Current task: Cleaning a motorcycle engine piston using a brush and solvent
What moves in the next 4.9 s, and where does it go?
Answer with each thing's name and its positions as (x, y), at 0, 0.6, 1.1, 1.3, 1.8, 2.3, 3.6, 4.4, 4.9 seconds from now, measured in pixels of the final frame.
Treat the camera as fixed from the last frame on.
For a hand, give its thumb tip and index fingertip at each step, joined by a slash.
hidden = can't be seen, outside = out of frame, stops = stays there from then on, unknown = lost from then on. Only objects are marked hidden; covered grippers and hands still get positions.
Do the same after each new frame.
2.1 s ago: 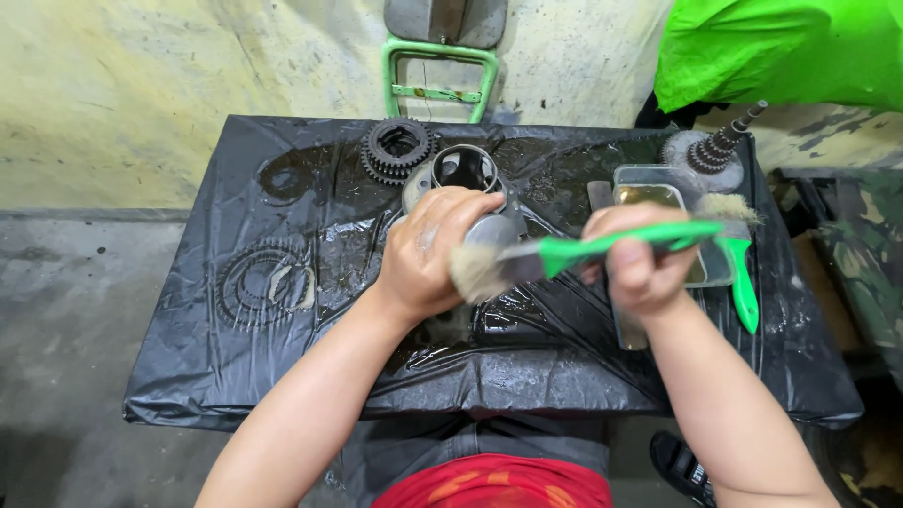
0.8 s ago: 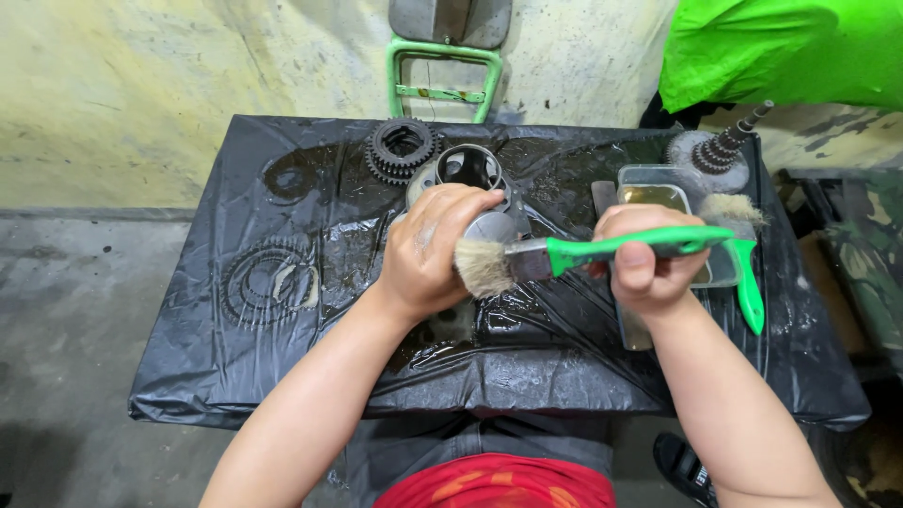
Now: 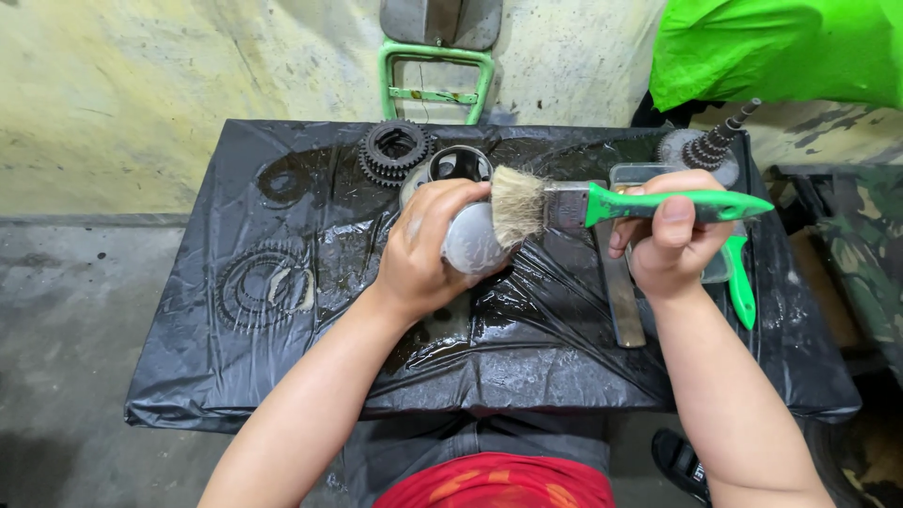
green-handled paintbrush: (622, 206) (618, 206) (612, 209) (621, 203) (618, 197) (605, 207) (623, 182) (623, 189) (604, 203)
silver engine piston: (476, 240) (478, 238) (476, 226) (481, 211) (482, 204) (494, 206) (485, 207) (479, 206) (478, 198)
left hand: (506, 256)/(479, 190) (507, 253)/(484, 194) (513, 247)/(484, 183) (516, 239)/(487, 167) (529, 230)/(487, 156) (512, 227)/(497, 165) (523, 231)/(486, 164) (516, 230)/(476, 167) (503, 228)/(478, 163)
right hand: (670, 200)/(650, 198) (675, 198)/(630, 199) (672, 201)/(629, 199) (678, 196)/(633, 197) (674, 190)/(631, 189) (653, 191)/(625, 165) (665, 171)/(645, 171) (662, 176)/(642, 178) (643, 191)/(625, 188)

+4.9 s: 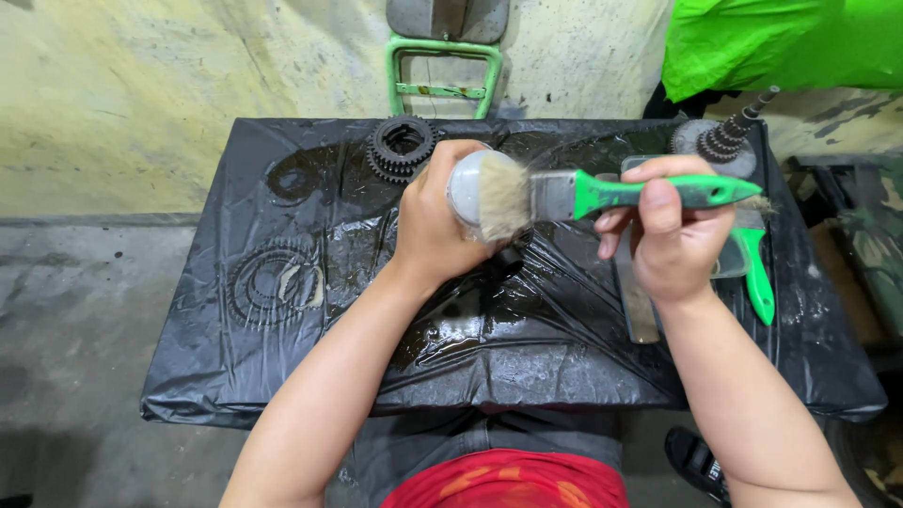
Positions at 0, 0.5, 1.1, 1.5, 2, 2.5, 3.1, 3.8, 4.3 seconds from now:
green-handled paintbrush: (612, 195) (634, 175) (600, 214) (608, 207) (606, 197) (610, 169) (603, 261) (575, 230) (589, 195)
right hand: (652, 182)/(634, 179) (678, 162)/(659, 163) (636, 207)/(630, 205) (646, 195)/(637, 194) (636, 224)/(624, 186) (616, 210)/(608, 174) (636, 326)/(590, 277) (607, 296)/(568, 249) (619, 250)/(582, 210)

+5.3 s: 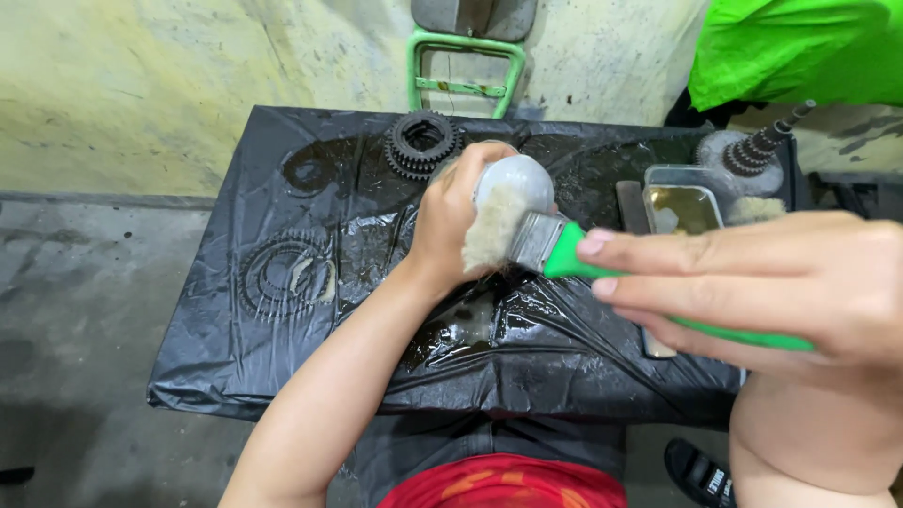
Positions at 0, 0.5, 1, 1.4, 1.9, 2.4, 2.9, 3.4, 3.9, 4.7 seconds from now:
green-handled paintbrush: (610, 267) (627, 201) (614, 241) (609, 271) (643, 225) (659, 242) (672, 217) (680, 212) (648, 227) (656, 196)
left hand: (533, 204)/(506, 158) (550, 222)/(508, 155) (529, 239)/(508, 156) (549, 217)/(507, 156) (548, 234)/(510, 155) (526, 224)/(512, 158) (550, 234)/(510, 158) (549, 232)/(511, 158) (545, 232)/(509, 157) (551, 220)/(514, 159)
right hand: (646, 327)/(598, 288) (648, 257)/(617, 223) (655, 310)/(607, 268) (633, 331)/(601, 288) (689, 300)/(635, 245) (720, 289)/(659, 232) (705, 292)/(654, 240) (725, 294)/(666, 239) (685, 297)/(638, 250) (682, 258)/(646, 219)

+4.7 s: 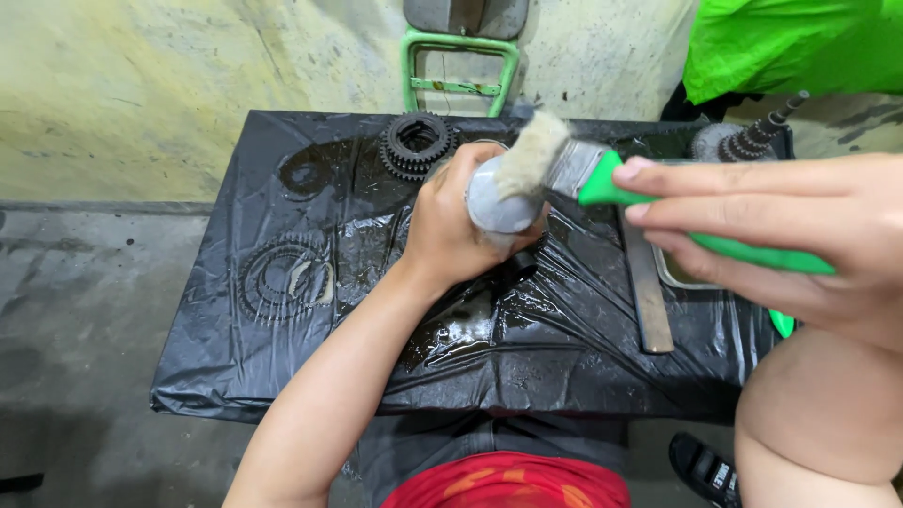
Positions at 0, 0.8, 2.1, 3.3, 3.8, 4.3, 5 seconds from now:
green-handled paintbrush: (641, 193) (616, 239) (623, 206) (606, 237) (621, 207) (615, 249) (632, 215)
left hand: (543, 218)/(504, 159) (540, 236)/(503, 159) (542, 221)/(501, 157) (533, 239)/(499, 157) (537, 226)/(501, 158) (519, 221)/(502, 160) (538, 232)/(501, 160)
right hand: (669, 254)/(631, 216) (645, 302)/(604, 264) (645, 259)/(607, 232) (646, 301)/(594, 266) (647, 262)/(610, 234) (659, 307)/(605, 279) (667, 282)/(619, 249)

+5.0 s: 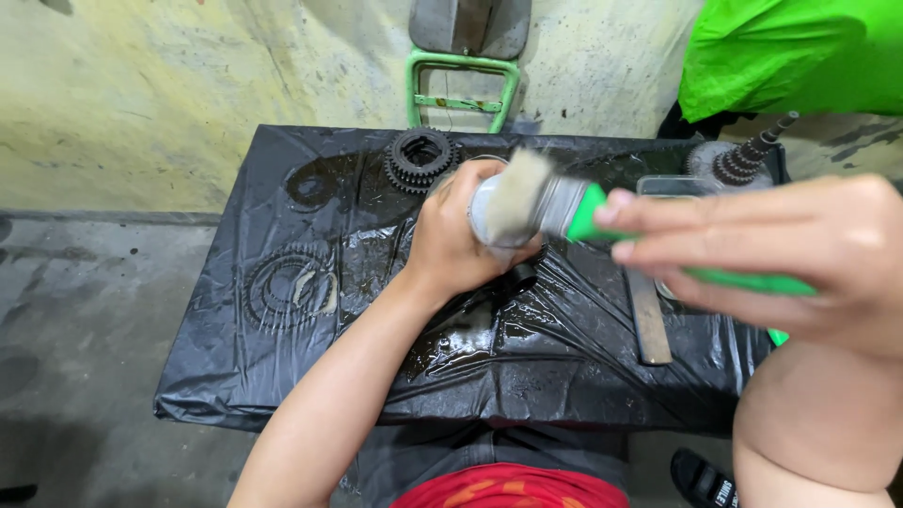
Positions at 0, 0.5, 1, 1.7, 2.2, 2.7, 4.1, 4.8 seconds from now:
green-handled paintbrush: (628, 226) (627, 220) (648, 225) (653, 227) (613, 260) (625, 223) (615, 218) (664, 235)
right hand: (662, 290)/(616, 258) (659, 288)/(612, 257) (682, 290)/(631, 251) (702, 307)/(637, 262) (659, 319)/(605, 287) (649, 280)/(614, 250) (639, 279)/(598, 248) (705, 308)/(649, 266)

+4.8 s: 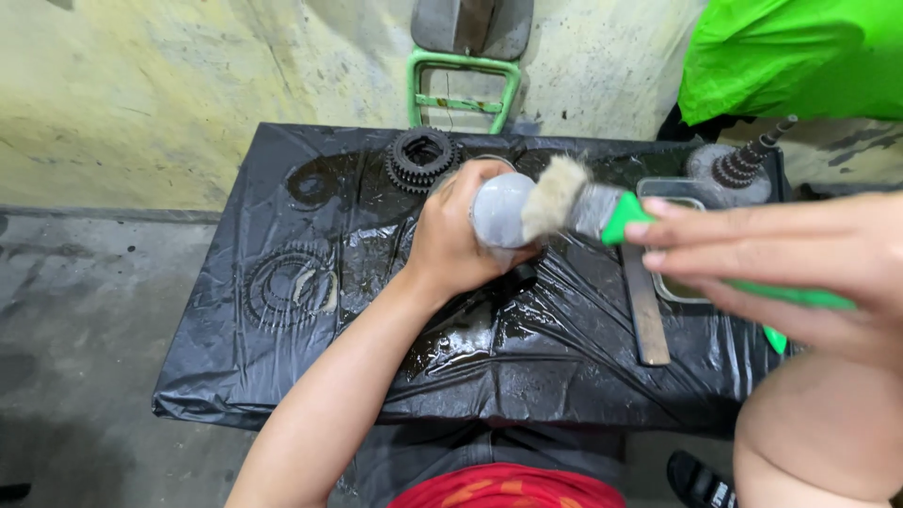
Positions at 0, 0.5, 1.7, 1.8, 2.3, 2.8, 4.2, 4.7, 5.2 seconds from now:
green-handled paintbrush: (663, 236) (615, 250) (616, 237) (607, 258) (614, 227) (605, 243) (608, 266) (627, 220) (692, 186)
silver engine piston: (506, 213) (505, 209) (505, 212) (507, 208) (505, 213) (505, 212) (508, 208) (505, 215) (451, 193)
left hand: (538, 249)/(509, 177) (530, 241)/(504, 173) (537, 243)/(505, 172) (527, 244)/(506, 175) (542, 238)/(505, 172) (538, 247)/(504, 171) (520, 234)/(506, 176) (544, 236)/(506, 173) (507, 213)/(476, 172)
right hand: (704, 309)/(649, 267) (658, 313)/(600, 284) (656, 306)/(603, 277) (663, 323)/(601, 290) (648, 292)/(600, 260) (650, 309)/(596, 280) (663, 335)/(600, 302) (665, 278)/(616, 253) (744, 265)/(713, 208)

